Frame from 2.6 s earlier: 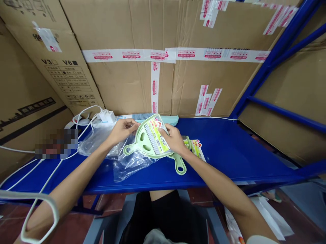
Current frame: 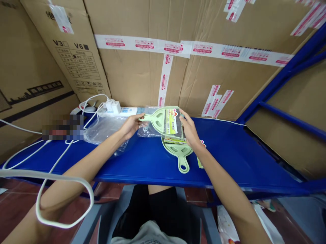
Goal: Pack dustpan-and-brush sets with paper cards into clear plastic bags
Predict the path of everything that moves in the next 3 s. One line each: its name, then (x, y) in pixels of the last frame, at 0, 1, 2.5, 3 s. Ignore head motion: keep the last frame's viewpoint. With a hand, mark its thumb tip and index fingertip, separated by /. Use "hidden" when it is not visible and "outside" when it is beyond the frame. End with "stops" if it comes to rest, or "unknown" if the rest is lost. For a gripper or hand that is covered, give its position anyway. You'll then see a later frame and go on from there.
green dustpan-and-brush set with card: (164, 121) (167, 121) (197, 123) (191, 121)
clear plastic bag: (158, 123) (170, 123) (197, 123) (191, 120)
left hand: (145, 114)/(142, 118) (148, 114)/(145, 120) (152, 117)/(154, 121) (151, 121)/(151, 122)
right hand: (179, 116)/(177, 110) (177, 120)/(180, 113) (200, 135)/(195, 131) (189, 132)/(185, 120)

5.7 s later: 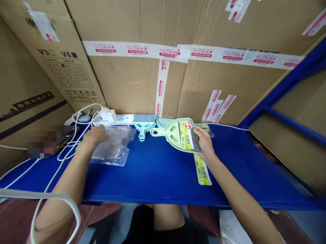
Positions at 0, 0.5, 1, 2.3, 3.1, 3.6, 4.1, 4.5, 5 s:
green dustpan-and-brush set with card: (179, 135) (181, 132) (179, 134) (184, 135) (171, 159) (158, 175) (174, 139) (173, 138) (168, 139)
clear plastic bag: (112, 144) (113, 146) (112, 147) (150, 172) (146, 188) (144, 189) (157, 145) (160, 143) (156, 144)
left hand: (114, 133)/(103, 132) (113, 137)/(102, 135) (114, 138)/(113, 136) (150, 154)/(150, 155) (157, 158)/(156, 155) (159, 159)/(158, 156) (138, 122)/(142, 129) (156, 144)/(157, 132) (146, 128)/(153, 132)
right hand: (192, 127)/(190, 125) (195, 126)/(194, 126) (190, 127)/(188, 128) (189, 133)/(191, 120) (174, 150)/(171, 138) (162, 162)/(161, 146) (182, 134)/(186, 123) (180, 135)/(189, 124) (175, 140)/(173, 129)

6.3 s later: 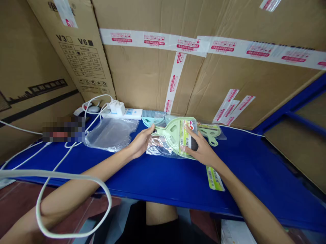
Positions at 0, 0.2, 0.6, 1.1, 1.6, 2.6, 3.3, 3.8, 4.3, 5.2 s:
green dustpan-and-brush set with card: (178, 136) (178, 134) (178, 137) (176, 135) (207, 128) hidden (208, 127) stops
clear plastic bag: (171, 138) (171, 137) (174, 138) (179, 136) (211, 127) hidden (209, 127) stops
light blue dustpan: (177, 124) (177, 124) (177, 124) (177, 124) (177, 124) (177, 124) (177, 124) (178, 123) (177, 124) (150, 146)
light blue dustpan: (177, 121) (177, 121) (177, 121) (177, 121) (177, 121) (177, 121) (177, 121) (178, 120) (177, 121) (152, 140)
left hand: (157, 124)/(165, 126) (155, 123)/(163, 127) (156, 123)/(163, 129) (154, 121)/(161, 127) (159, 124)/(171, 129) (156, 125)/(158, 132) (151, 127)/(152, 129) (152, 135)/(152, 131) (151, 135)/(152, 130) (144, 122)/(153, 124)
right hand: (180, 147)/(185, 125) (189, 135)/(194, 117) (197, 130)/(194, 124) (200, 127)/(196, 128) (224, 123)/(223, 114) unknown

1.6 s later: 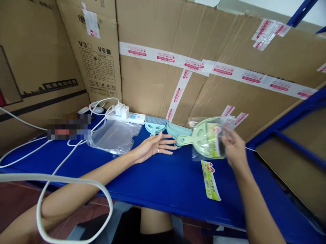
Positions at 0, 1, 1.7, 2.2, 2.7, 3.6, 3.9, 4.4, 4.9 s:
light blue dustpan: (178, 132) (178, 132) (178, 132) (179, 131) (178, 132) (155, 151) (153, 149) (139, 169) (141, 168)
light blue dustpan: (178, 129) (178, 129) (178, 129) (180, 129) (179, 129) (159, 145) (159, 144) (190, 161) (180, 172)
left hand: (164, 131)/(174, 137) (160, 132)/(161, 138) (154, 133)/(154, 135) (153, 140)/(153, 136) (152, 140)/(153, 136) (149, 127)/(156, 130) (145, 133)/(152, 130) (149, 155)/(154, 153) (151, 163)/(158, 153)

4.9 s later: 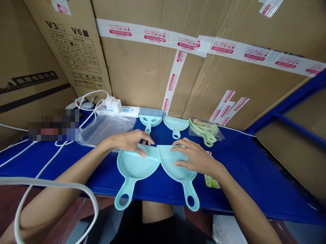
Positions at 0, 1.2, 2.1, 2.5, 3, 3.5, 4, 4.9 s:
light blue dustpan: (137, 163) (143, 159) (151, 161) stops
light blue dustpan: (178, 165) (185, 162) stops
light blue hand brush: (151, 117) (151, 117) (151, 117) (151, 118) (165, 111) (179, 136) (145, 165) (133, 169)
light blue hand brush: (151, 120) (151, 120) (151, 120) (152, 121) (170, 117) (191, 153) (189, 156) (186, 159)
left hand: (147, 157)/(155, 147) (150, 151)/(150, 151) (149, 135)/(149, 131) (147, 129)/(148, 129) (158, 133)/(156, 133) (152, 143)/(153, 140) (125, 157)/(122, 146) (140, 162)/(147, 158)
right hand: (173, 164)/(171, 153) (180, 155)/(176, 147) (184, 140)/(183, 141) (185, 138)/(184, 141) (193, 124)/(189, 122) (194, 138)/(188, 130) (188, 143)/(193, 140) (189, 147)/(186, 145)

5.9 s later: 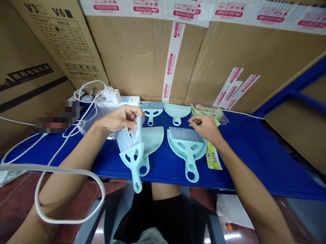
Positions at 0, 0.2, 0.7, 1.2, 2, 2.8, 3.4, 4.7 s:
light blue hand brush: (132, 149) (138, 139) (148, 139) (147, 140) stops
left hand: (141, 130)/(139, 123) (149, 120)/(146, 116) (152, 137)/(158, 130) (154, 124)/(155, 125) (158, 131)/(161, 132) (159, 131)/(161, 132) (157, 133)/(162, 132) (160, 134)/(163, 134)
right hand: (192, 123)/(188, 124) (191, 123)/(187, 124) (182, 126)/(178, 128) (141, 174)/(145, 151) (139, 171)/(134, 160) (141, 162)/(139, 162) (183, 174)/(182, 150) (187, 189)/(183, 161)

